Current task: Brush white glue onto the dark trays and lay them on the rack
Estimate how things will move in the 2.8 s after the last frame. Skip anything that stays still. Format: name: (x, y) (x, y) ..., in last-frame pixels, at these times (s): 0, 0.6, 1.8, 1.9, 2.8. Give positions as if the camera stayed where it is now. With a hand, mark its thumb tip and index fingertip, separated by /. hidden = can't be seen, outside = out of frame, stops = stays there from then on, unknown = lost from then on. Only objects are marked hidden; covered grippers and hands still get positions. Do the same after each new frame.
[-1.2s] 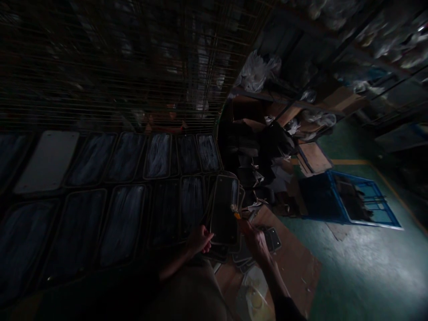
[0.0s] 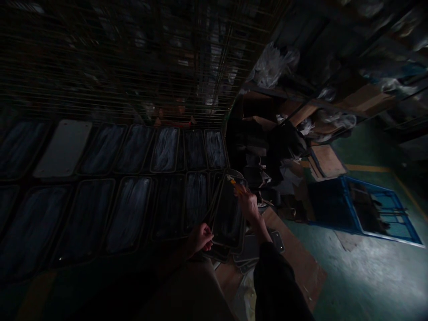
orange-handled glue brush: hidden (229, 241) (241, 222) (248, 203) (230, 253)

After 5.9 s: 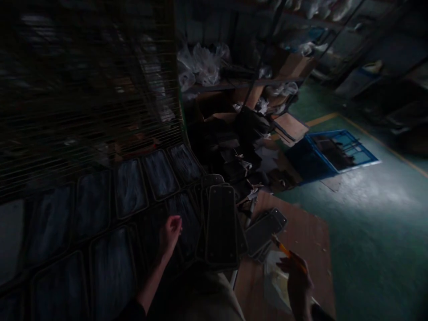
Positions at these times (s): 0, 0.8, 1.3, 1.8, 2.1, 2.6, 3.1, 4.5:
orange-handled glue brush: (288, 252) (296, 297) (287, 293) (289, 300) (289, 291) (292, 302) (256, 222) (218, 246)
left hand: (182, 218)/(180, 218) (217, 255)/(205, 258) (217, 255)/(206, 256) (216, 255)/(205, 257) (216, 255)/(205, 256) (213, 252)/(204, 256) (209, 250)/(202, 253) (206, 253)/(202, 256)
right hand: (290, 259)/(288, 253) (295, 293)/(292, 291) (285, 295)/(285, 287) (290, 303)/(286, 296) (291, 292)/(288, 290) (299, 303)/(298, 307) (263, 230)/(260, 221) (224, 248)/(217, 244)

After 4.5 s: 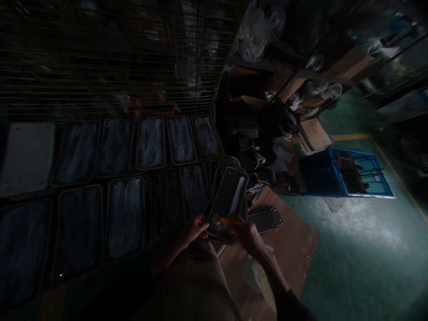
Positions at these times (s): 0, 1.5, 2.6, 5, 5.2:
orange-handled glue brush: (229, 221) (245, 182) (233, 239) (266, 207) (253, 201)
dark rectangular tray: (227, 202) (227, 204) (228, 202) (206, 134) (206, 134)
right hand: (234, 224)/(227, 219) (249, 189)/(243, 183) (238, 255)/(231, 246) (266, 214)/(267, 208) (258, 212)/(254, 204)

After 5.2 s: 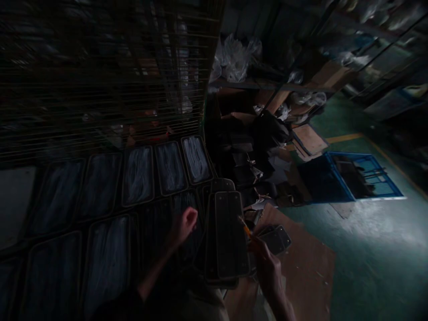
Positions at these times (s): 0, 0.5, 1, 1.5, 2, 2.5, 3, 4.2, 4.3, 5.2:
orange-handled glue brush: (249, 235) (247, 208) (256, 231) (240, 211) (233, 266) (242, 239) (230, 281) (217, 259) (218, 271) (231, 218)
dark rectangular tray: (231, 234) (230, 233) (227, 234) (221, 236) (222, 236) (221, 236) (222, 233) (221, 230) (221, 231) (221, 235)
left hand: (199, 214)/(197, 216) (219, 269)/(215, 270) (215, 266)/(212, 266) (209, 261)/(204, 262) (208, 260)/(203, 262) (209, 260)/(203, 262) (208, 261)/(203, 263) stops
right hand: (257, 248)/(251, 238) (251, 226)/(246, 216) (252, 244)/(256, 235) (245, 226)/(238, 215) (238, 285)/(230, 274) (248, 255)/(242, 245) (237, 298)/(230, 287) (225, 271)/(217, 266) (226, 282)/(218, 277) (238, 234)/(229, 226)

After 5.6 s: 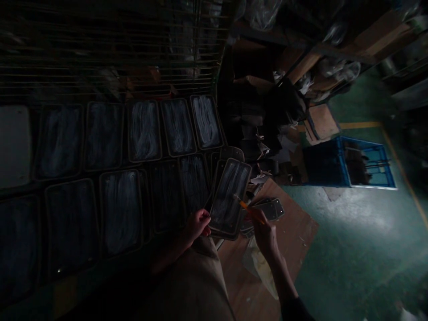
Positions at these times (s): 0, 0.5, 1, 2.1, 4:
orange-handled glue brush: (245, 206) (231, 241) (241, 236) (273, 191) hidden
dark rectangular tray: (229, 197) (230, 194) (230, 195) (232, 203) (171, 180)
left hand: (213, 217)/(209, 217) (213, 218)/(209, 218) (214, 217)/(209, 218) (204, 225)/(208, 221) (230, 193)/(222, 181)
right hand: (251, 220)/(246, 215) (238, 251)/(232, 243) (248, 241)/(243, 234) (278, 199)/(279, 196) unknown

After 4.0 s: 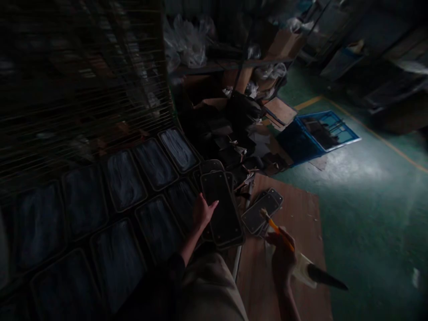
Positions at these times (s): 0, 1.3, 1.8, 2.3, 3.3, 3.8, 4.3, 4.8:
orange-handled glue brush: hidden (288, 259) (286, 258) (285, 259) (290, 270) (282, 220) (274, 220) (257, 244)
stack of dark trays: (221, 205) (278, 214) (272, 216) (263, 218) (259, 220) stops
left hand: (219, 201)/(209, 194) (275, 215)/(265, 201) (271, 217)/(269, 210) (264, 217)/(261, 211) (243, 232)/(241, 229) (245, 234)/(241, 235) stops

